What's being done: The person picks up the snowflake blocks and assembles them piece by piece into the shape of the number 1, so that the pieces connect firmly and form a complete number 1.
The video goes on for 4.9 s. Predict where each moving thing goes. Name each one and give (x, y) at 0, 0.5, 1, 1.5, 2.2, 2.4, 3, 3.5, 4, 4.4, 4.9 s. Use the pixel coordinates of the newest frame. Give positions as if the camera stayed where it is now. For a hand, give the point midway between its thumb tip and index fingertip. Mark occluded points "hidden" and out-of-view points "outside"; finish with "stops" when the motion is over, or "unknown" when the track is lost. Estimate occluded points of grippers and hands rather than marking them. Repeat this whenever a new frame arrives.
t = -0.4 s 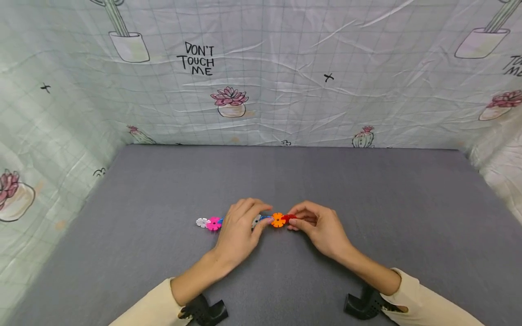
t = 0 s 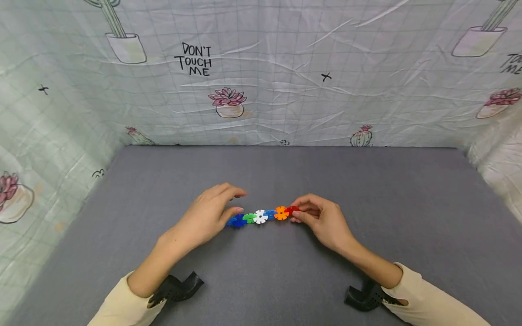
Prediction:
multicolored chain of snowflake blocks: (250, 218) (254, 216) (254, 217) (257, 215) (272, 206) (275, 208) (282, 214) (284, 218) stops
left hand: (243, 204) (232, 216) (232, 218) (233, 220) (253, 227) (261, 232) (279, 238) (283, 241) (285, 241) (287, 245) (289, 245)
right hand: (291, 212) (295, 209) (296, 209) (298, 202) (293, 170) (288, 168) (279, 172) (277, 179) stops

